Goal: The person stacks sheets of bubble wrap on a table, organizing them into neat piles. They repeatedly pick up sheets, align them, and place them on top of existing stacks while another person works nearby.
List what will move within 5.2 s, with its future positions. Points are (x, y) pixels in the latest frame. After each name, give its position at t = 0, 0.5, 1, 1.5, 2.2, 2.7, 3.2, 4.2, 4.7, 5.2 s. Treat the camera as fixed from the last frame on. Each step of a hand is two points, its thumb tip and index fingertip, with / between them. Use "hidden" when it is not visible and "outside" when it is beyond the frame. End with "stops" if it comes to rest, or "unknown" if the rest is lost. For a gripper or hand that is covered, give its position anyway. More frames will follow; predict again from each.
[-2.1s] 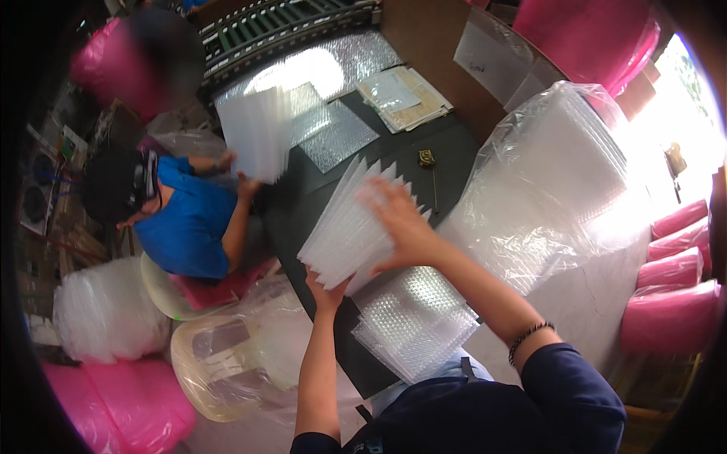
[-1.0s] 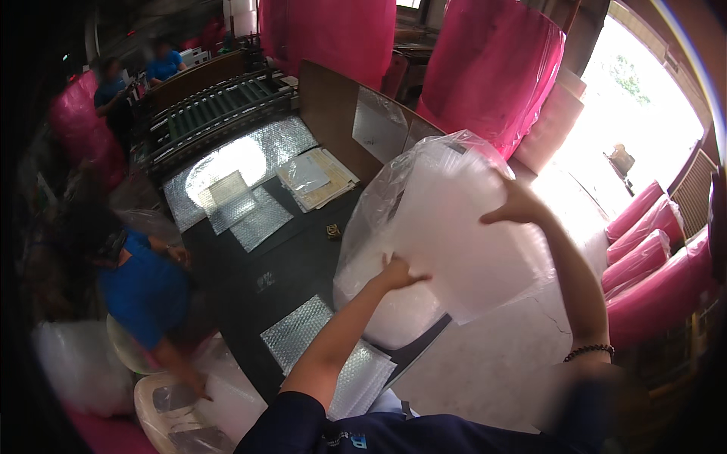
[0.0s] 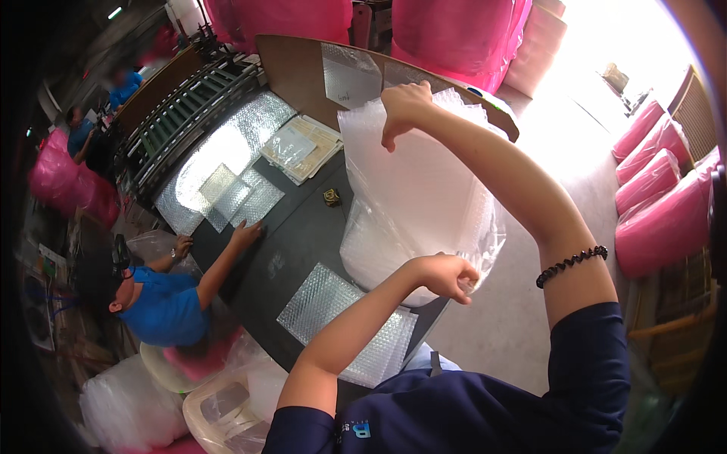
stack of bubble wrap sheets: (418, 182) (423, 209) (432, 182) hidden hidden hidden hidden hidden hidden hidden
clear plastic bag of bubble wrap: (403, 238) (417, 198) (427, 182) (414, 202) stops
stack of bubble wrap sheets: (346, 325) (346, 325) (346, 325) (341, 328) (342, 342) (361, 351) (329, 331) (329, 352) (319, 349) (292, 350)
left hand: (466, 300)/(461, 285) (434, 260)/(394, 231) (475, 238)/(451, 209) (326, 340)/(303, 345) (324, 361)/(311, 350) (300, 345)/(300, 338) (299, 376)/(298, 377) (302, 382)/(305, 382) (306, 319)/(285, 352) (275, 370)/(262, 357)
right hand: (395, 148)/(397, 119) (487, 182)/(515, 133) (498, 158)/(516, 168) (361, 319)/(377, 293) (372, 337)/(373, 328) (400, 343)/(385, 327) (325, 354)/(307, 342) (361, 363)/(374, 342) (374, 361)/(380, 328) (407, 345)/(400, 338)

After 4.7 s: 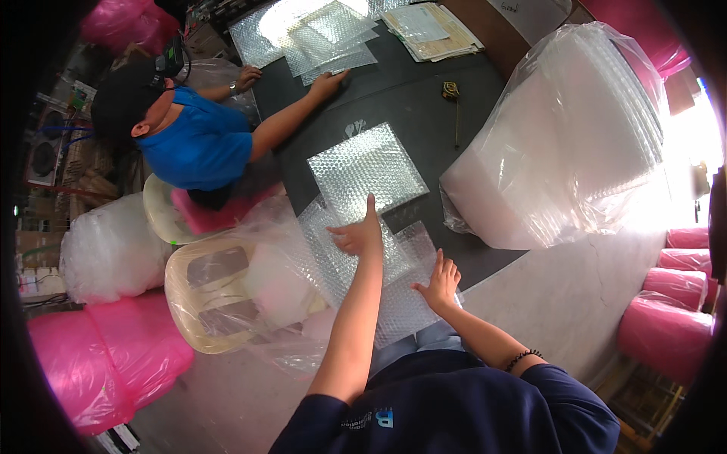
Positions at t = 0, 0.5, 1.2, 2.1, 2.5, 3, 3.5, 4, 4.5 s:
stack of bubble wrap sheets: (369, 244) (356, 234) (360, 247) (321, 241) (386, 254) (384, 257) (353, 257) (393, 258) (480, 220)
left hand: (369, 204)/(323, 231) (304, 249)/(294, 227) (341, 280)/(326, 268) (319, 272)/(313, 267) (383, 277)/(358, 281) (289, 314)/(296, 308) (340, 297)/(329, 282) (374, 278)/(356, 265) (402, 244)/(423, 225)
right hand: (417, 284)/(443, 252) (510, 292)/(509, 280) (384, 232)/(398, 197) (440, 266)/(456, 254) (571, 171)/(576, 147) (528, 183)/(522, 156) (358, 316)/(331, 282) (413, 248)/(424, 217) (528, 262)/(540, 217)

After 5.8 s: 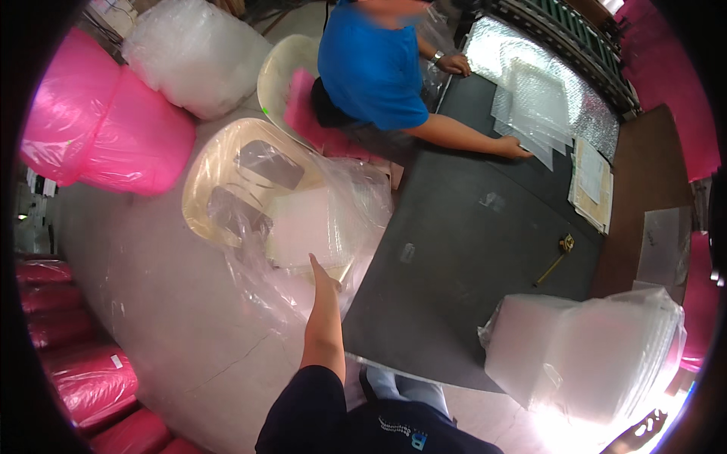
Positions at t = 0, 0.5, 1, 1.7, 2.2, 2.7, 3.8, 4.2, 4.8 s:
stack of bubble wrap sheets: (307, 227) (299, 203) (344, 284) (426, 307) (429, 325) (420, 323) (413, 319) (413, 328) (411, 332)
left hand: (311, 248)/(325, 254) (297, 225)/(308, 220) (282, 320)/(301, 303) (387, 317)/(355, 294) (350, 294)/(349, 283) (363, 309)/(355, 274) (362, 306)/(351, 277) (364, 307)/(367, 296) (369, 312)/(367, 295)
right hand: (650, 405)/(660, 402) (607, 372)/(625, 364) (469, 377)/(516, 340) (452, 326)/(468, 323) (463, 344)/(468, 340) (390, 353)/(396, 337) (459, 331)/(469, 333) (401, 379)/(397, 359) (494, 321)/(523, 322)

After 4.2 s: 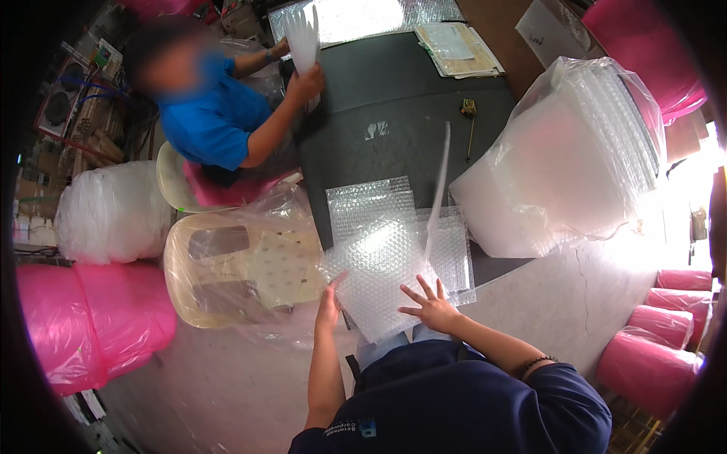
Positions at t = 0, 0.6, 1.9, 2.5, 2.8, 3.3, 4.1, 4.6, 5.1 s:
stack of bubble wrap sheets: (386, 270) (386, 273) (372, 267) (381, 272) (376, 276) (391, 278) (378, 277) (388, 282) (387, 286)
left hand: (346, 286)/(345, 277) (356, 287)/(346, 276) (323, 290)/(338, 283) (340, 283)/(313, 274) (326, 278)/(312, 268) (398, 293)/(337, 277) (349, 289)/(340, 266) (351, 293)/(327, 272) (367, 292)/(338, 275)
right hand: (423, 317)/(405, 304) (457, 214)/(473, 193) (396, 245)/(378, 243) (433, 274)/(441, 267) (399, 294)/(405, 279) (432, 260)/(448, 260) (409, 258)/(428, 253) (422, 264)/(429, 240) (381, 201)/(382, 178)

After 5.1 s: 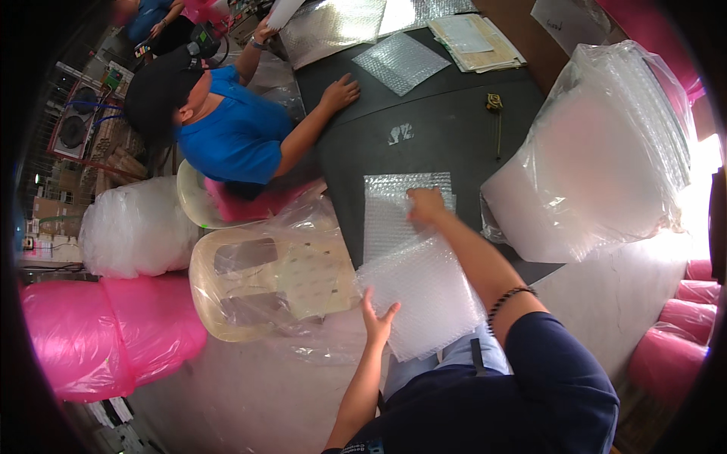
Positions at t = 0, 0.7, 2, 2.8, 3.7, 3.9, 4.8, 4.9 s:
clear plastic bag of bubble wrap: (591, 159) (591, 159) (591, 159) (591, 159) (578, 146) (590, 143) (563, 153) (562, 165)
stack of bubble wrap sheets: (418, 297) (412, 289) (452, 247) (450, 241) (645, 280) (648, 278) (644, 181) (623, 156)
single bubble wrap sheet: (407, 212) (397, 146) hidden hidden hidden hidden hidden hidden
left hand: (399, 305)/(369, 288) (394, 293)/(364, 283) (419, 281)/(409, 260) (423, 282)/(407, 254) (560, 236)/(571, 188) (574, 206)/(583, 169) (560, 237)/(561, 233) (587, 257)/(586, 254)
right hand: (407, 211)/(407, 188) (389, 183)/(390, 159) (456, 299)/(455, 272) (448, 286)/(435, 250) (632, 308)/(635, 293) (637, 339)/(640, 332) (672, 183)/(682, 167) (646, 139)/(656, 127)

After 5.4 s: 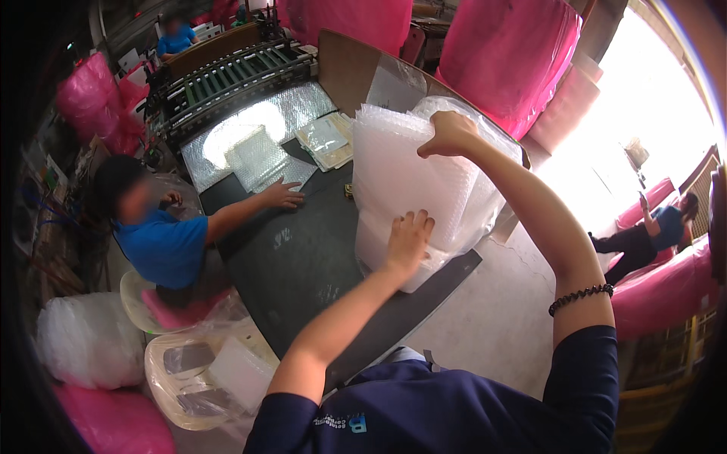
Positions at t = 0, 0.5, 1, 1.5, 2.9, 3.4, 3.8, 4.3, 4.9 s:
clear plastic bag of bubble wrap: (432, 210) (448, 204) (457, 174) (435, 171) (417, 182) (418, 203) stops
stack of bubble wrap sheets: (411, 182) (430, 184) (442, 189) hidden hidden hidden hidden hidden hidden
stack of bubble wrap sheets: (241, 372) (241, 372) (241, 372) (241, 372) (241, 372) (241, 372) (237, 360) (226, 355) (262, 347)
left hand: (434, 246)/(437, 229) (469, 263)/(468, 255) (435, 227)/(437, 224) (319, 131)/(337, 138) (376, 226)/(372, 214) (265, 381)/(269, 382) (251, 378)/(259, 368) (239, 371)/(243, 371) (273, 365)/(282, 349)
right hand: (429, 153)/(441, 138) (439, 173)/(450, 148) (452, 240)/(452, 181) (515, 239)/(514, 228) (426, 276)/(432, 264) (450, 342)/(448, 336) (375, 339)/(368, 328) (345, 357)/(337, 347) (304, 322)/(325, 282)

